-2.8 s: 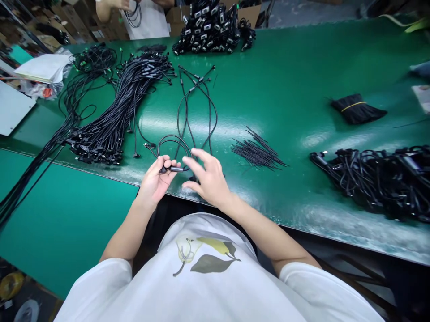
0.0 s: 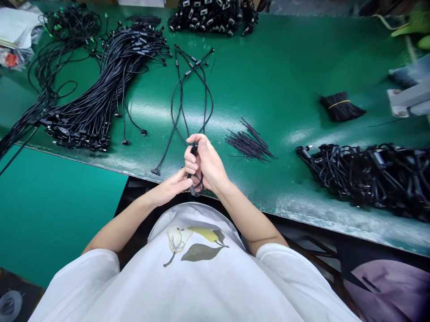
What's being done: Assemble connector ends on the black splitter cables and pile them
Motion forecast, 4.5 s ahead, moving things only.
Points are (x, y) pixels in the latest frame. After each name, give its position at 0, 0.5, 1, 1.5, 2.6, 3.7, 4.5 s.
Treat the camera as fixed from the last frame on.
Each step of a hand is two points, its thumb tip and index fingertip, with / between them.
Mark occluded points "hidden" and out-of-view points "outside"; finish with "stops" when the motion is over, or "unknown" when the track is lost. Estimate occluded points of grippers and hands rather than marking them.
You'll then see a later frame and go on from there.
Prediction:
black cable with connectors: (194, 168) (197, 169) (207, 161) (198, 155) (213, 161) (210, 151) (229, 160)
left hand: (194, 180)/(199, 174) (207, 182)/(198, 193) (209, 171)/(208, 180) (199, 154)/(196, 170) (219, 166)/(218, 174) (210, 143)/(213, 152) (232, 170)/(224, 179)
right hand: (201, 136)/(190, 142) (200, 129)/(195, 149) (216, 120)/(205, 141) (186, 154)/(192, 139) (209, 141)/(208, 160) (212, 173)/(211, 164) (237, 145)/(223, 154)

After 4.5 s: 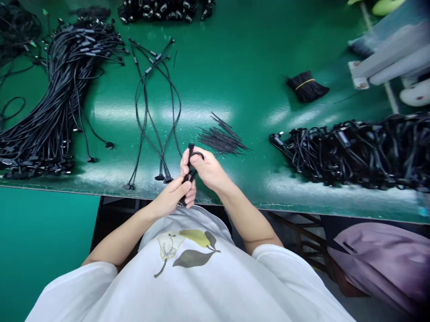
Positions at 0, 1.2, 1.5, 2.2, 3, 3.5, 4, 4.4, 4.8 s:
black cable with connectors: (190, 171) (186, 167) (186, 169) (192, 162) (178, 191) (171, 164) (163, 178) (173, 174) (172, 158)
black twist tie: hidden hidden (232, 147) (190, 172) (184, 185) (173, 167) (167, 181) (176, 176) (182, 175)
left hand: (194, 182)/(192, 189) (188, 168)/(189, 174) (187, 171)/(185, 179) (191, 167)/(195, 169) (189, 196)/(186, 195) (166, 153)/(181, 161) (152, 156)/(168, 175) (170, 169)/(183, 177) (178, 165)/(183, 160)
right hand: (191, 157)/(185, 164) (230, 148)/(229, 149) (231, 151)/(229, 151) (194, 176)/(192, 177) (191, 192)/(197, 203) (170, 163)/(177, 174) (170, 182)/(179, 190) (176, 174)/(180, 184) (184, 173)/(182, 179)

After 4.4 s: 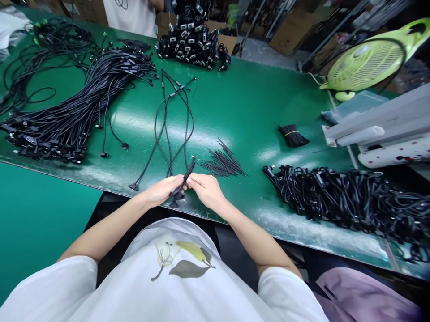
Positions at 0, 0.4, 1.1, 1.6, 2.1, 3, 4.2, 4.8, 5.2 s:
black cable with connectors: (185, 180) (185, 166) (411, 192) hidden hidden hidden hidden hidden hidden
black cable with connectors: (155, 122) (155, 122) (155, 122) (155, 122) (162, 137) (148, 108) (137, 128) (147, 148) (160, 160)
left hand: (185, 174)/(192, 185) (191, 173)/(194, 170) (176, 181)/(183, 164) (172, 180)/(173, 170) (144, 171)/(148, 162) (80, 148)/(100, 150) (88, 149)/(93, 138) (115, 142)/(129, 140) (148, 154)/(156, 162)
right hand: (187, 180)/(188, 190) (196, 180)/(191, 186) (405, 203)/(406, 190) (291, 176)/(284, 167) (163, 135)/(160, 138) (201, 57)/(194, 68) (201, 149)/(192, 144) (183, 178)/(184, 183) (174, 152)/(168, 159)

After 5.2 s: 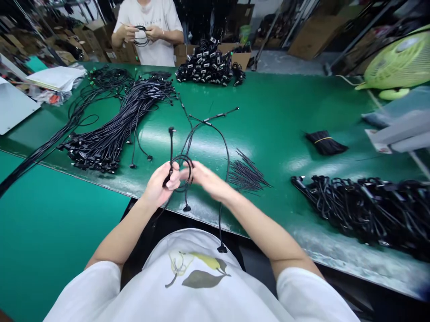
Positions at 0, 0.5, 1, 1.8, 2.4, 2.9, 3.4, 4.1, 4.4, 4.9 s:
black cable with connectors: (180, 170) (183, 176) (186, 190) (192, 203) (199, 200) (179, 180) (201, 180) (198, 189) (193, 203) (195, 202)
black twist tie: hidden hidden hidden hidden hidden hidden (250, 176) (214, 190) (195, 198) (189, 205)
left hand: (172, 164)/(178, 171) (171, 175)/(180, 188) (181, 190)/(181, 207) (191, 209)/(188, 216) (187, 208)/(185, 215) (182, 185)/(179, 194) (201, 187)/(199, 196) (199, 191)/(201, 196) (197, 198)/(191, 205) (196, 205)/(191, 207)
right hand: (194, 162)/(188, 168) (195, 163)/(192, 172) (188, 169)/(185, 171) (190, 209)/(183, 207) (211, 224)/(206, 208) (212, 180)/(206, 175) (246, 178)/(243, 179) (201, 195)/(197, 192) (202, 205)/(194, 200) (201, 210)/(189, 204)

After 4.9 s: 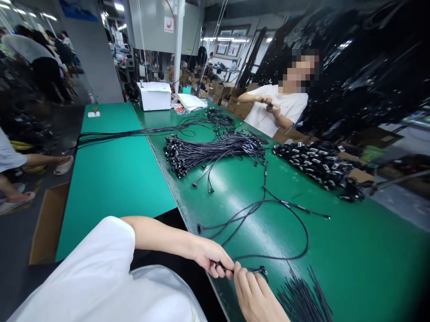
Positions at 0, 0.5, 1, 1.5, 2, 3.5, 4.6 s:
black cable with connectors: (236, 270) (237, 269) (258, 258) (249, 271) (247, 249) (282, 277) (296, 273)
black twist tie: (234, 269) (248, 258) (261, 248) (259, 254) (257, 260) (281, 277) (295, 273)
left hand: (240, 276)/(233, 271) (236, 273)/(233, 271) (247, 245)/(263, 259) (261, 259)/(262, 276) (263, 265)/(262, 259) (277, 261)/(273, 284) (274, 270)/(265, 266)
right hand: (248, 289)/(234, 268) (245, 273)/(241, 277) (263, 246)/(257, 253) (251, 254)/(242, 260) (262, 263)/(251, 270) (325, 283)/(305, 263) (329, 275)/(321, 263)

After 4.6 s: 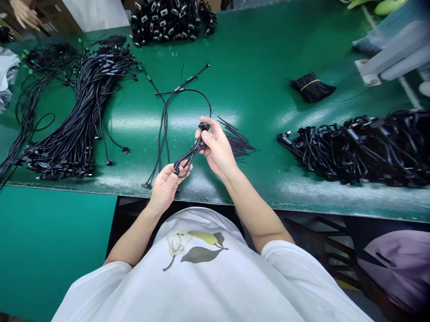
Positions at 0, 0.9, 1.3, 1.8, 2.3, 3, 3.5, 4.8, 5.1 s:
black cable with connectors: (191, 152) (182, 159) (180, 165) (176, 170) (169, 174) (161, 158) (208, 149) hidden hidden
black cable with connectors: (210, 106) (210, 106) (210, 106) (210, 106) (210, 106) (210, 106) (210, 106) (212, 126) (207, 126)
black twist tie: (191, 153) hidden hidden hidden hidden (163, 161) hidden hidden hidden
left hand: (176, 171)/(180, 169) (179, 171)/(168, 152) (182, 172)/(183, 180) (178, 178)/(187, 179) (172, 171)/(180, 183) (147, 146)/(158, 141) (175, 158)/(168, 140) (164, 181)/(167, 168) (149, 164)/(151, 154)
right hand: (200, 130)/(199, 124) (179, 155)/(177, 145) (183, 162)/(172, 154) (179, 167)/(174, 149) (166, 170)/(158, 163) (179, 177)/(167, 160) (231, 158)/(219, 143) (182, 154)/(182, 151) (181, 147)/(183, 146)

